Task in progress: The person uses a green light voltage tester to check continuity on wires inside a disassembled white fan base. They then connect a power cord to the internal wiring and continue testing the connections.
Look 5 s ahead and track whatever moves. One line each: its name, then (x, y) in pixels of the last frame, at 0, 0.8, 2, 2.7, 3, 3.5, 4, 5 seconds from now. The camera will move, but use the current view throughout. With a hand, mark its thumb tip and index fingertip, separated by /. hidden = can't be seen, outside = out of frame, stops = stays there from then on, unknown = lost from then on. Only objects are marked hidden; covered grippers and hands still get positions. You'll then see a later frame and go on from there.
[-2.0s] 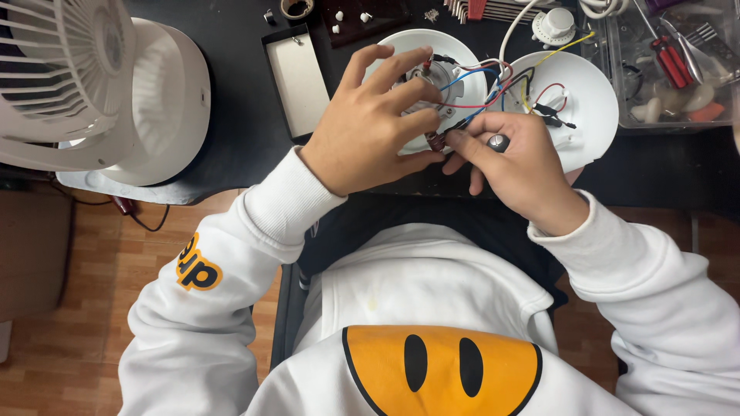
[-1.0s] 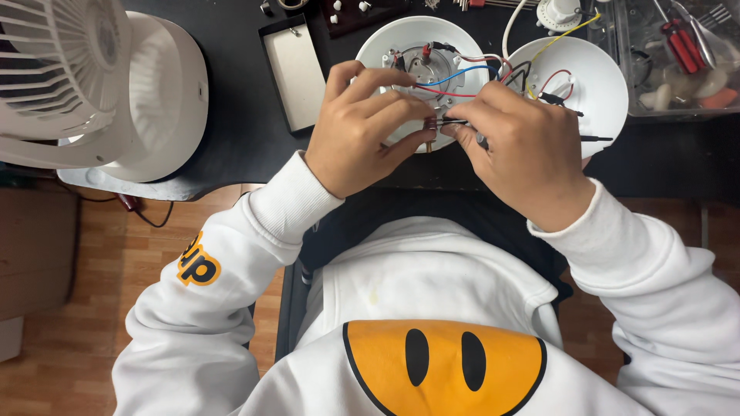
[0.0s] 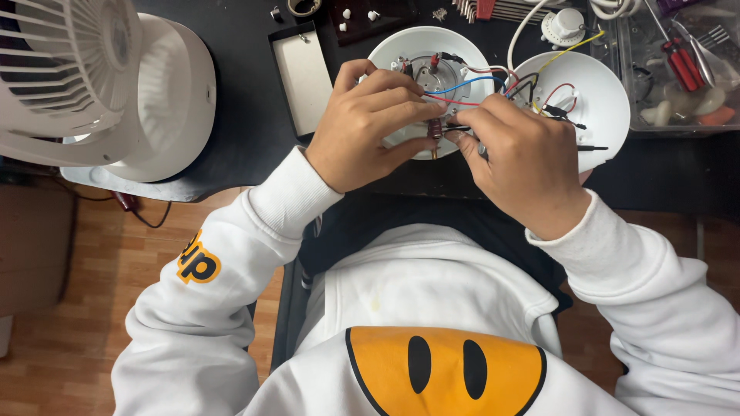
white bowl-shaped housing with metal plate: (428, 90) (428, 90) (428, 90) (428, 90) (428, 90) (428, 90) (428, 90) (440, 58)
white round base cover with wires: (571, 109) (571, 109) (571, 109) (571, 109) (571, 109) (571, 109) (571, 109) (560, 149)
black screwdriver with silver cap: (483, 149) (485, 151) (496, 145) (481, 146) (483, 146) (482, 142) (480, 155) (641, 156)
small wired thermostat with purple ceramic stack: (436, 129) (435, 129) (430, 130) (433, 120) (435, 121) (434, 118) (423, 98) hidden
left hand: (440, 140)/(441, 108) (434, 134)/(441, 113) (429, 130)/(412, 130) (426, 112)/(425, 104) (431, 117)/(426, 92) (426, 110)/(418, 106) (414, 105)/(413, 106) (412, 77)/(425, 77)
right hand: (465, 132)/(462, 125) (472, 132)/(464, 126) (445, 150)/(448, 116) (455, 134)/(446, 116) (447, 134)/(450, 116) (445, 134)/(447, 118) (439, 150)/(438, 122) (593, 150)/(622, 115)

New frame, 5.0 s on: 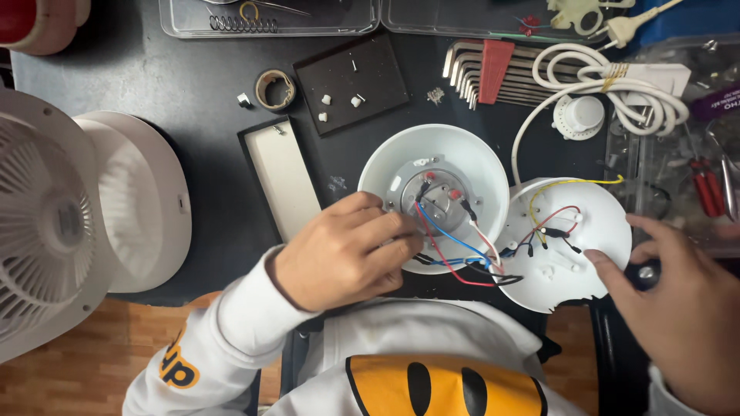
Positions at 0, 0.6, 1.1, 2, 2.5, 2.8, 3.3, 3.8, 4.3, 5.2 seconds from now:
white bowl-shaped housing with metal plate: (434, 198) (449, 216) (456, 214) (489, 210) (498, 216) (489, 200) (486, 217) (482, 222) (470, 227) (474, 228)
white round base cover with wires: (562, 244) (614, 307) (588, 365) (352, 254) (339, 254) stops
black screwdriver with silver cap: (646, 274) hidden hidden hidden hidden (568, 205) hidden hidden hidden (553, 211)
small wired thermostat with purple ceramic stack: hidden hidden hidden hidden hidden hidden (474, 173) (482, 174) (487, 173) (489, 173)
coiled white power cord: (610, 84) (574, 104) (577, 150) (522, 321) stops
white dial knob: (579, 116) (579, 116) (557, 174) (501, 300) stops
left hand: (401, 248)/(416, 242) (387, 252)/(406, 250) (415, 225)/(405, 241) (424, 166)/(446, 184) (441, 161)/(455, 182) (444, 155)/(466, 188) (458, 160)/(546, 152) (459, 182)/(500, 179) (471, 191)/(507, 170) (477, 194)/(515, 165)
right hand: (597, 252)/(633, 219) (705, 285)/(700, 258) (691, 407)/(658, 373) (370, 318)/(369, 340) (508, 289)/(508, 267) (506, 231)/(515, 142) (472, 261)/(510, 195) (453, 259)/(509, 202) (436, 257)/(504, 210) (491, 190)/(505, 178)

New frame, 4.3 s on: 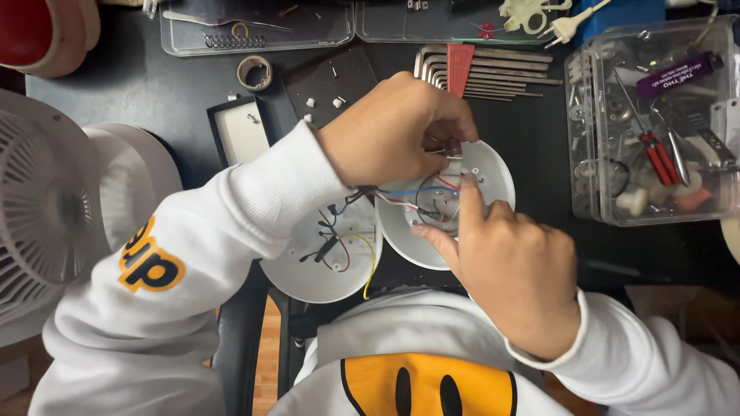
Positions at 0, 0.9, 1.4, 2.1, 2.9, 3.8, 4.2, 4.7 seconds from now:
black screwdriver with silver cap: hidden (514, 176) (507, 174) (506, 168) (499, 162) (482, 142) (485, 143) (503, 146)
left hand: (441, 166)/(470, 143) (447, 169)/(475, 137) (451, 172)/(470, 132) (443, 162)/(456, 130) (449, 168)/(457, 136) (446, 163)/(432, 141) (445, 160)/(436, 150) (448, 147)/(455, 141)
right hand: (417, 236)/(474, 184) (459, 164)/(470, 151) (473, 154)/(476, 155) (467, 155)/(476, 139) (463, 151)/(460, 134) (461, 148)/(460, 127) (469, 152)/(465, 128) (478, 156)/(479, 132)

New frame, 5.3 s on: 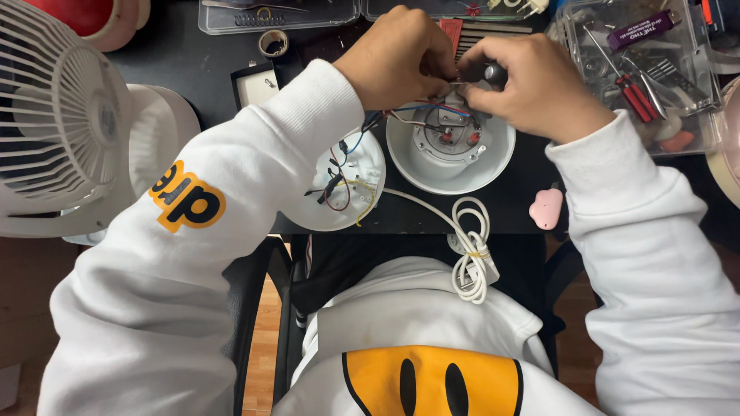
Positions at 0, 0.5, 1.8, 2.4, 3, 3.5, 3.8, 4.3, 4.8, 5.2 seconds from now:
black screwdriver with silver cap: (493, 73) (496, 80) (499, 84) (500, 85) (495, 89) (493, 88) (491, 91) (490, 89) stops
left hand: (444, 90)/(448, 80) (444, 87)/(444, 78) (445, 89)/(456, 79) (440, 85)/(452, 78) (446, 89)/(452, 80) (447, 94)/(451, 83) (449, 96)/(448, 85) (447, 97)/(446, 86) (444, 96)/(444, 91) (364, 39)/(371, 33)

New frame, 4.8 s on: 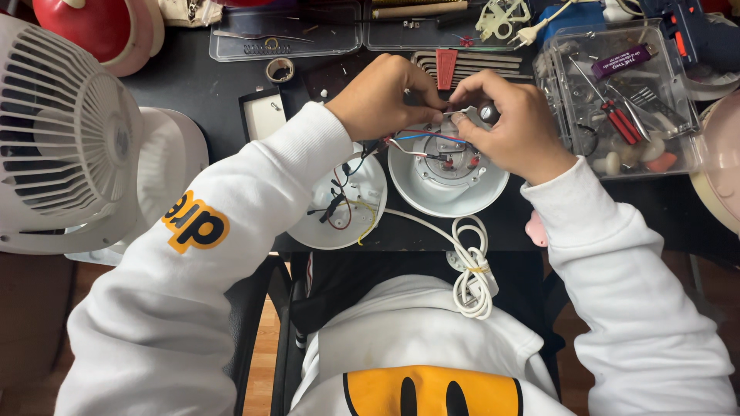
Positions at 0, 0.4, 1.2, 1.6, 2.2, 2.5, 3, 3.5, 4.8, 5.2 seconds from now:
small metal screw: (275, 106) hidden hidden hidden (442, 105) hidden hidden hidden hidden hidden
left hand: (441, 120)/(441, 115) (367, 69)/(373, 63) (269, 110)/(264, 119) (266, 109)/(270, 113) (434, 108)/(446, 106) (441, 125)/(451, 123) (442, 123)/(450, 122) (442, 126)/(442, 122) (426, 108)/(444, 107) (421, 80)/(442, 79)
right hand: (455, 118)/(457, 99) (456, 115)/(458, 100) (457, 115)/(458, 103) (457, 117)/(460, 102) (458, 114)/(458, 99) (449, 116)/(458, 96) (454, 117)/(460, 96) (453, 115)/(460, 96) (457, 118)/(463, 104) (471, 116)/(458, 118)

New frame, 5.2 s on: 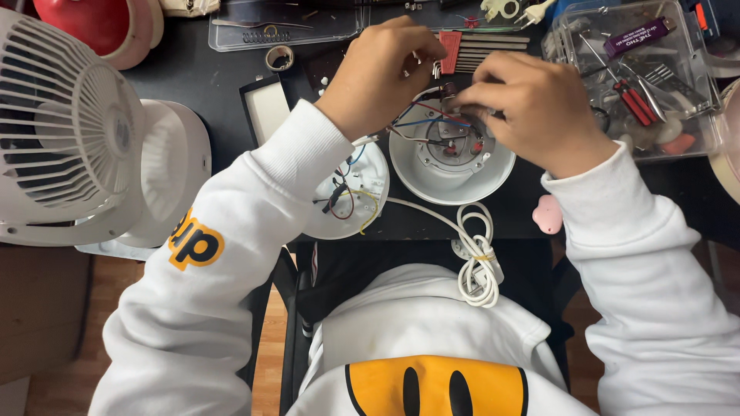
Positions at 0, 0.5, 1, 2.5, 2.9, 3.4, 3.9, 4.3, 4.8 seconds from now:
black screwdriver with silver cap: (490, 103) (488, 112) (510, 123) (525, 135) (524, 142) (520, 140) (516, 140) (530, 118) (505, 105)
small metal screw: hidden hidden (451, 121) (451, 138) (450, 134) (447, 129) (450, 129) (471, 106) (463, 109)
left hand: (420, 64)/(442, 62) (452, 97)/(453, 66) (451, 144)/(442, 111) (448, 150)/(423, 116) (457, 162)/(448, 114) (448, 141)/(441, 114) (449, 142)/(444, 112) (446, 130)/(461, 95) (439, 87)/(460, 93)
right hand: (474, 101)/(460, 103) (469, 109)/(463, 111) (456, 112)/(463, 115) (447, 135)/(457, 125) (447, 150)/(450, 142) (444, 121)/(458, 121) (450, 122)/(460, 124) (484, 104)/(483, 100) (478, 107)/(472, 108)

